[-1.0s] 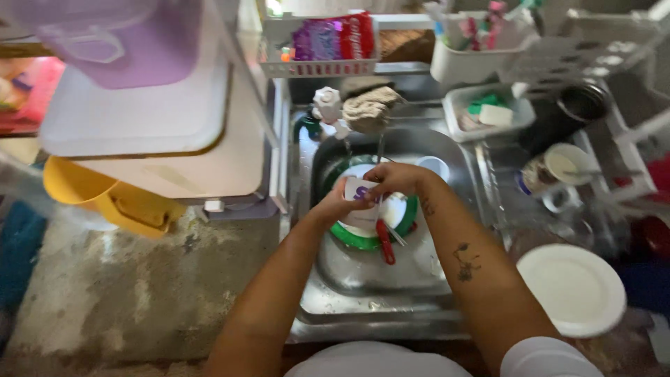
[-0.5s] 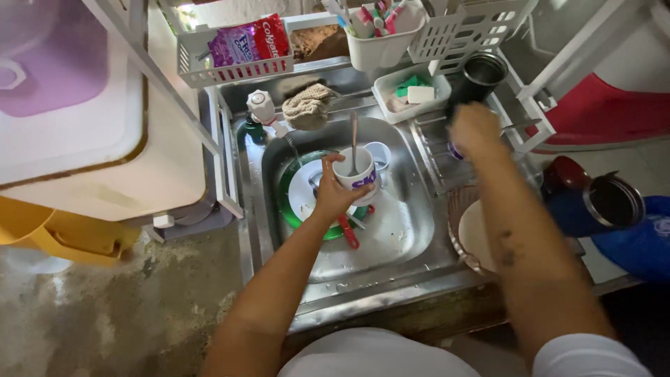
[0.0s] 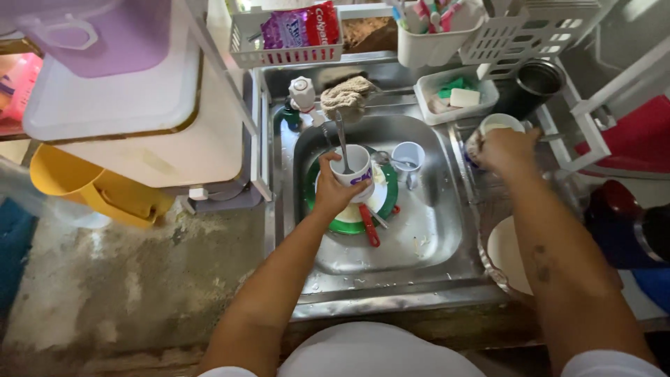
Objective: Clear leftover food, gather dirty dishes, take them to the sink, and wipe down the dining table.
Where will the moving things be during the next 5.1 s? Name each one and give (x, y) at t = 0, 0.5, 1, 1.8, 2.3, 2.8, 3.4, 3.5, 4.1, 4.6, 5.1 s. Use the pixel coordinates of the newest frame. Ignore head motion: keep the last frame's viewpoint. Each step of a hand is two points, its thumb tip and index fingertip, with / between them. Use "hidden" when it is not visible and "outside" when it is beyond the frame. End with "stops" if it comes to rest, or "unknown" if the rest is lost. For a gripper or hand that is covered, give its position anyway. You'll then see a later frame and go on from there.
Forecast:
white mug with purple lettering: (353, 173) (314, 174) (309, 176) (309, 178) (326, 177) (438, 157) (487, 136) stops
white mug with picture print: (492, 138) (351, 166) (343, 163) (333, 147) (349, 154) (493, 138) (526, 133) stops
long metal utensil: (342, 143) (299, 150) (289, 148) (293, 155) (309, 148) (428, 125) (496, 109) stops
metal spoon: hidden hidden hidden hidden hidden hidden hidden hidden hidden (489, 135) (474, 118)
left hand: (369, 183)/(340, 159) (335, 187)/(300, 163) (328, 185)/(293, 162) (328, 191)/(294, 167) (346, 189)/(308, 159) (449, 173)/(425, 141) (492, 160)/(480, 142) (491, 159)/(482, 132) (465, 187)/(464, 183) (457, 128)/(451, 129) (462, 112)/(471, 89)
right hand: (477, 148)/(488, 151) (352, 168)/(353, 168) (332, 159)/(328, 160) (333, 160)/(331, 153) (360, 136)/(353, 143) (485, 145)/(490, 132) (535, 138)/(535, 131) (529, 159)/(541, 155) (538, 187)/(546, 188) (532, 191)/(537, 188) (497, 194)/(501, 192)

